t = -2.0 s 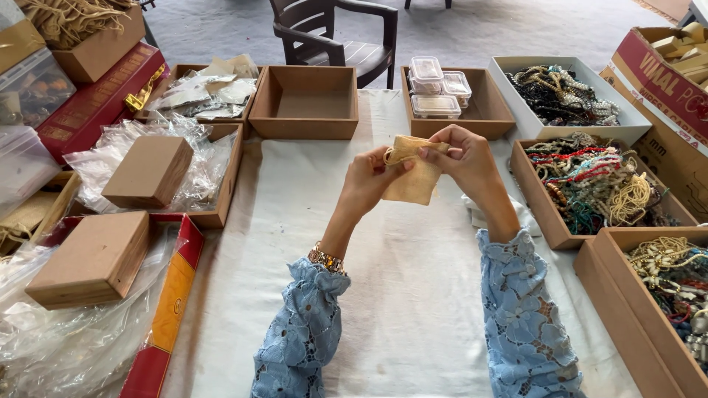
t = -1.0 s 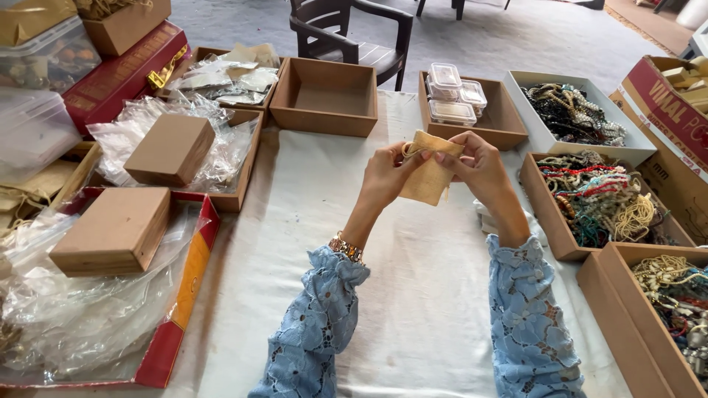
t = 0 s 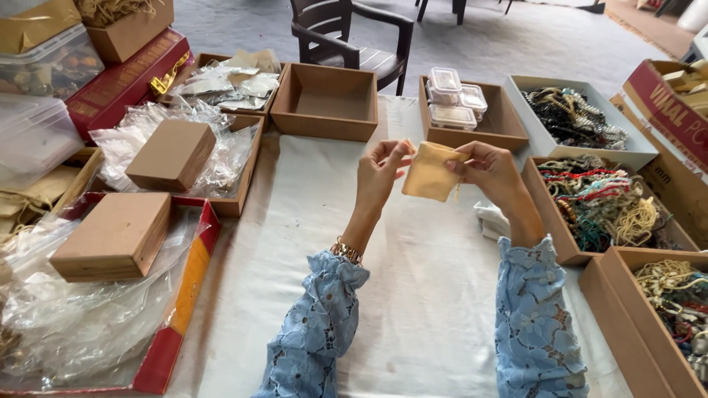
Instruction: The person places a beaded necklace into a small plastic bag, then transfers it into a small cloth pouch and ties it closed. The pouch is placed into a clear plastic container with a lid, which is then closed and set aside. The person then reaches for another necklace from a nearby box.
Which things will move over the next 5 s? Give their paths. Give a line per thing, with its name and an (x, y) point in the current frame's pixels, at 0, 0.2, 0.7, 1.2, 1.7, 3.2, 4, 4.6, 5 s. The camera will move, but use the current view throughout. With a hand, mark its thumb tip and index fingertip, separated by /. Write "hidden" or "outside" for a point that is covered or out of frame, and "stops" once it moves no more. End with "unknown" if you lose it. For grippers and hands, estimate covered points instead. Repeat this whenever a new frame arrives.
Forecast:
left hand: (402, 139)/(409, 146) (377, 131)/(399, 147) (429, 168)/(418, 170) (430, 161)/(424, 163) (431, 170)/(426, 164) (428, 167)/(420, 151) (444, 189)/(442, 143) (429, 176)/(427, 166) (431, 172)/(423, 173)
right hand: (452, 163)/(451, 154) (449, 166)/(449, 158) (444, 177)/(447, 169) (442, 176)/(444, 167) (436, 175)/(433, 163) (450, 169)/(443, 156) (451, 157)/(450, 141) (454, 155)/(446, 151) (445, 160)/(443, 155)

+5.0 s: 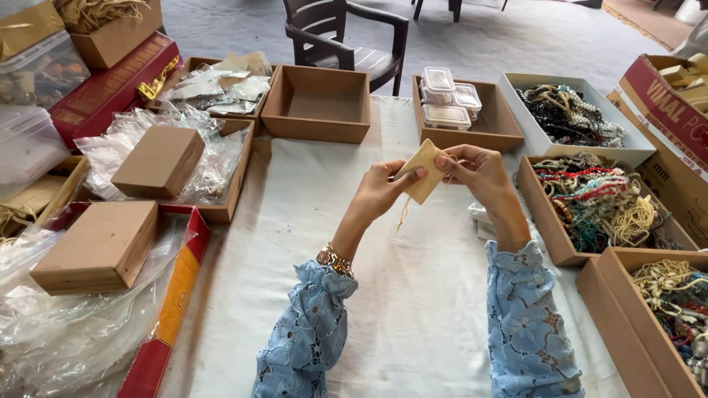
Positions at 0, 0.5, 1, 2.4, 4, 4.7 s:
tan cloth drawstring pouch: (423, 171) (403, 174) (328, 176) (282, 196) stops
white wiping cloth: (486, 221) (486, 221) (486, 221) (486, 221) hidden (397, 222)
left hand: (426, 171)/(419, 171) (406, 171)/(397, 169) (334, 173)/(323, 175) (383, 213)/(357, 175) unknown
right hand: (440, 158)/(438, 153) (440, 165)/(442, 149) (393, 215)/(391, 197) (401, 239)/(399, 224) unknown

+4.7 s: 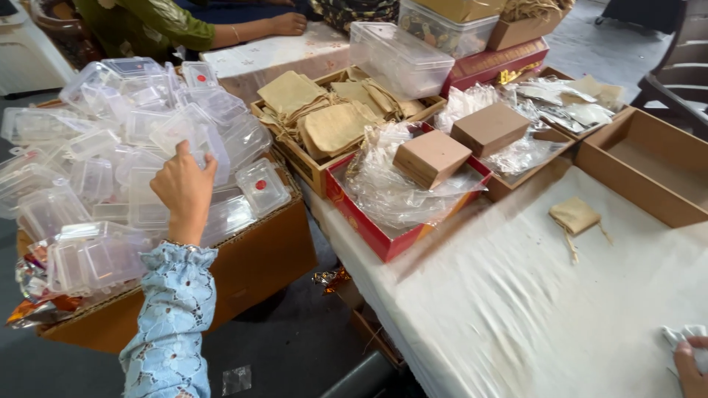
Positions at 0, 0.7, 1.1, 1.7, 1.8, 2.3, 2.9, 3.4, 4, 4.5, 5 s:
clear plastic container with hinged lid: (194, 144) (439, 242) outside outside (703, 337) (707, 344) (701, 334) (706, 332) (704, 332) outside outside
white wiping cloth: (686, 341) (703, 366) outside outside outside outside outside outside (690, 349) (696, 354) outside
left hand: (208, 156)/(183, 144) (389, 203)/(353, 206) outside outside outside (668, 308)/outside (671, 371)/(681, 315) (659, 370)/(681, 316) (668, 372)/(686, 318) (670, 372)/(693, 320) (660, 367)/(689, 319)
right hand: (680, 340)/(683, 347) (691, 365)/(704, 362) (701, 366)/outside outside (706, 366)/outside outside outside (674, 336)/(672, 332) (673, 350)/(666, 336) outside/(700, 350) outside/(684, 365)

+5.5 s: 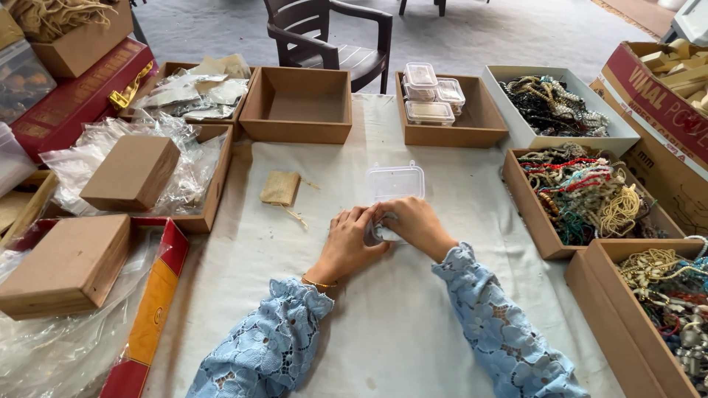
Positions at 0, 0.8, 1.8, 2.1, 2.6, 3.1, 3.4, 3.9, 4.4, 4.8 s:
white wiping cloth: (387, 232) (399, 223) (390, 229) (395, 236) (407, 235) (456, 226) (388, 227) (417, 234) (387, 227) (415, 237)
right hand: (380, 223)/(376, 218) (394, 232)/(388, 229) (395, 219)/(391, 216) (392, 231)/(379, 233) (401, 233)/(395, 233) (419, 213)/(414, 213) (393, 214)/(390, 211) (412, 229)/(405, 228) (388, 215)/(387, 213) (411, 226)/(415, 222)

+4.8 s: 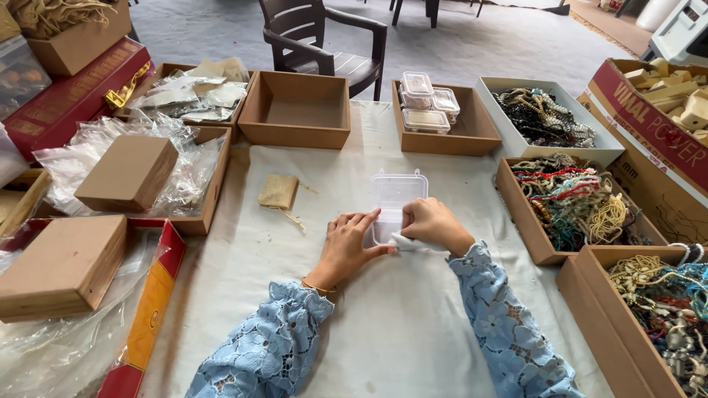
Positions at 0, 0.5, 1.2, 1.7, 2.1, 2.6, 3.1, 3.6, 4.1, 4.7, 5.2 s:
tan cloth drawstring pouch: (279, 192) (279, 192) (285, 188) (290, 184) (379, 210) (397, 220) (403, 223) (400, 231) stops
white wiping cloth: (412, 242) (458, 202) (483, 227) stops
left hand: (393, 252)/(376, 209) (393, 250)/(375, 207) (306, 188)/(290, 160) (280, 191)/(279, 174) (371, 211)/(365, 185) (389, 218)/(373, 191) (392, 226)/(390, 211) (388, 224)/(386, 214) (404, 255)/(390, 201) (403, 250)/(394, 234) (399, 239)/(389, 222)
right hand: (408, 232)/(412, 228) (452, 192)/(456, 186) (391, 237)/(391, 211) (391, 236)/(392, 210) (400, 229)/(412, 197) (411, 215)/(416, 193) (418, 215)/(419, 203) (414, 224)/(417, 220) (414, 224)/(413, 220) (414, 223)/(415, 215) (413, 223)/(411, 227)

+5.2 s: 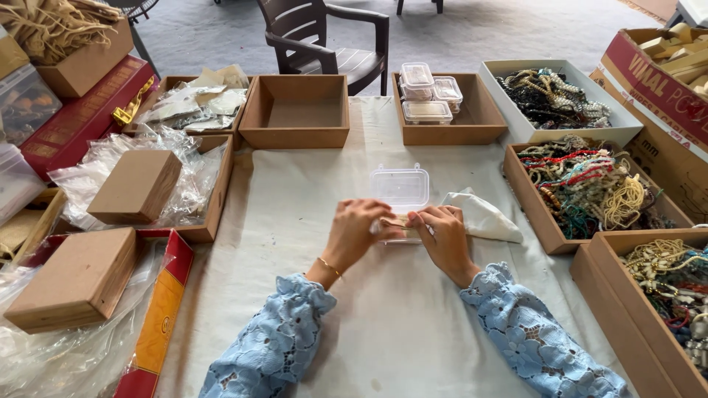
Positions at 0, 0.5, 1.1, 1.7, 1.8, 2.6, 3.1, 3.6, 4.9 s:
clear plastic container with hinged lid: (400, 207) (400, 207) (400, 207) (400, 207) (400, 207) (404, 217) (406, 226) (402, 221) (406, 216)
left hand: (400, 234)/(389, 217) (365, 225)/(363, 205) (381, 225)/(381, 222) (405, 244)/(399, 219) (402, 249)/(408, 222) (403, 243)/(393, 232) (404, 252)/(398, 201) (396, 239)/(396, 219) (398, 229)/(400, 199)
right hand: (413, 216)/(412, 221) (413, 216)/(413, 220) (411, 216)/(413, 221) (410, 217)/(411, 220) (412, 215)/(411, 221) (443, 202)/(431, 196) (443, 194)/(427, 214) (422, 206)/(421, 209) (405, 224)/(419, 199)

